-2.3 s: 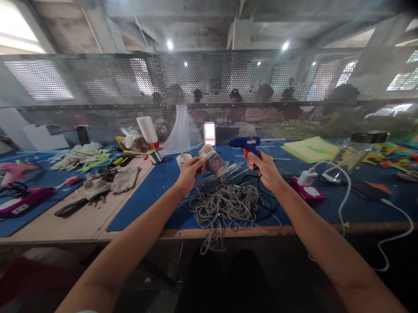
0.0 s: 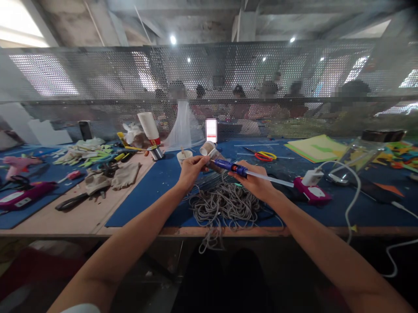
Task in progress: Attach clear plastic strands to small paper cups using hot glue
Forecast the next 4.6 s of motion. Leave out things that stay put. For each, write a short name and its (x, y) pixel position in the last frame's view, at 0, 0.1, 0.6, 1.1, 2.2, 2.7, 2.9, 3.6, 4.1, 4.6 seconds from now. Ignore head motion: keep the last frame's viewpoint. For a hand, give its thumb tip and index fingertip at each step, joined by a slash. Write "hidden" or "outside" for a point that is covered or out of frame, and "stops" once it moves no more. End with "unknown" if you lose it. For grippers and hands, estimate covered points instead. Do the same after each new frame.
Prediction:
blue hot glue gun: (231, 167) (231, 167) (232, 167) (234, 166) (238, 164) (239, 162) (240, 162) (251, 150) (255, 160) hidden
right hand: (230, 174)/(234, 171) (230, 174)/(235, 171) (230, 174)/(235, 171) (232, 172)/(237, 169) (235, 168)/(242, 168) (236, 167)/(243, 167) (236, 166)/(243, 166) (247, 156)/(248, 160) (252, 162)/(258, 170) (236, 155)/(233, 154)

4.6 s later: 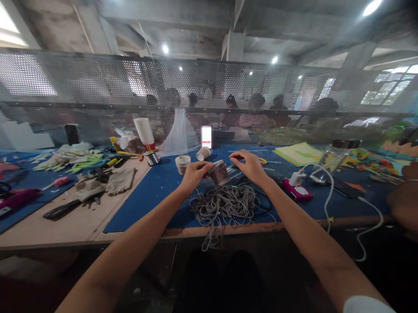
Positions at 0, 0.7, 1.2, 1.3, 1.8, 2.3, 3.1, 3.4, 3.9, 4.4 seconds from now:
right hand: (233, 159)/(230, 158) (224, 169)/(222, 169) stops

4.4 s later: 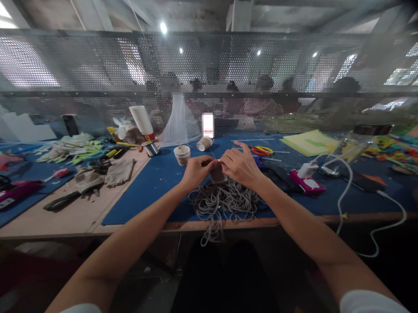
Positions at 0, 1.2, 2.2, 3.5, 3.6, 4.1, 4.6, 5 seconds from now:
brown paper cup with gray cord around its rim: (217, 172) (219, 159) (222, 155) (225, 151) (224, 151) (217, 151) stops
left hand: (218, 162)/(218, 165) (214, 156)/(213, 155) (214, 158)/(214, 156) (215, 158)/(216, 150) (219, 159)/(220, 153) (218, 153)/(215, 143) (226, 152)/(214, 145) (224, 157)/(212, 147)
right hand: (225, 161)/(222, 163) (219, 158)/(220, 154) (218, 162)/(223, 146) (221, 158)/(227, 140) (223, 159)/(227, 141) (227, 155)/(227, 144) (231, 153)/(227, 145) (229, 153)/(226, 149)

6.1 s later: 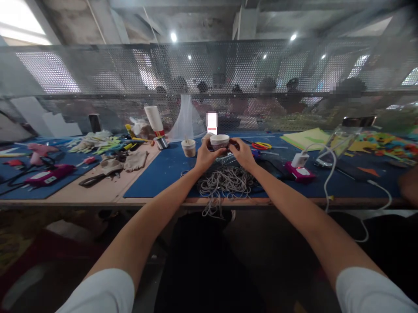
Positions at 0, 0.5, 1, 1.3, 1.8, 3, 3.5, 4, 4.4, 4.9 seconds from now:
right hand: (230, 145)/(228, 142) (227, 143)/(226, 143) (228, 142)/(228, 141) (232, 141)/(229, 138) (233, 142)/(231, 143) (231, 145)/(229, 147) (232, 138)/(231, 133) (233, 139)/(231, 136) (232, 143)/(230, 142) (235, 143)/(232, 146)

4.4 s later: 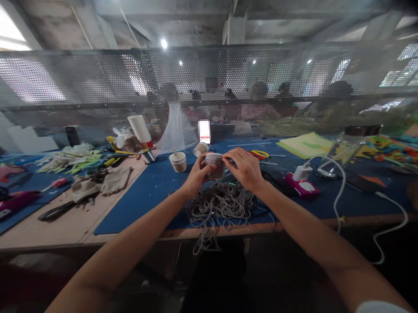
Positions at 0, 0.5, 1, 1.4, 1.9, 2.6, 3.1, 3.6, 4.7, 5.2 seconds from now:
left hand: (216, 166)/(214, 154) (220, 168)/(214, 154) (217, 166)/(213, 154) (211, 164)/(213, 155) (218, 166)/(215, 155) (210, 163)/(217, 161) (215, 162)/(216, 159) (217, 164)/(214, 159) (207, 158)/(217, 159) (210, 159)/(217, 163)

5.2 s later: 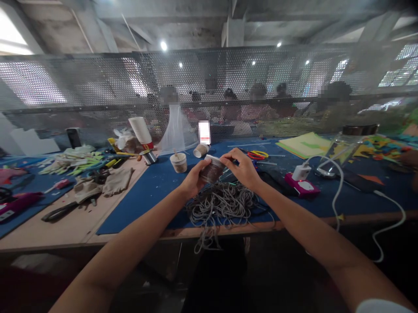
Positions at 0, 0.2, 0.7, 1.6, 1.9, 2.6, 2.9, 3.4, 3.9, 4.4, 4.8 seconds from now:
brown paper cup with gray cord around its rim: (212, 170) (211, 170) (211, 167) (217, 165) (220, 168) (217, 168) (215, 168) stops
left hand: (210, 160)/(217, 163) (208, 159)/(216, 163) (206, 160)/(215, 161) (210, 161)/(213, 155) (211, 160)/(211, 162) (215, 165)/(218, 160) (215, 164)/(221, 163) (209, 162)/(219, 164) (211, 163)/(220, 166) (217, 165)/(216, 161) (215, 164)/(212, 157)

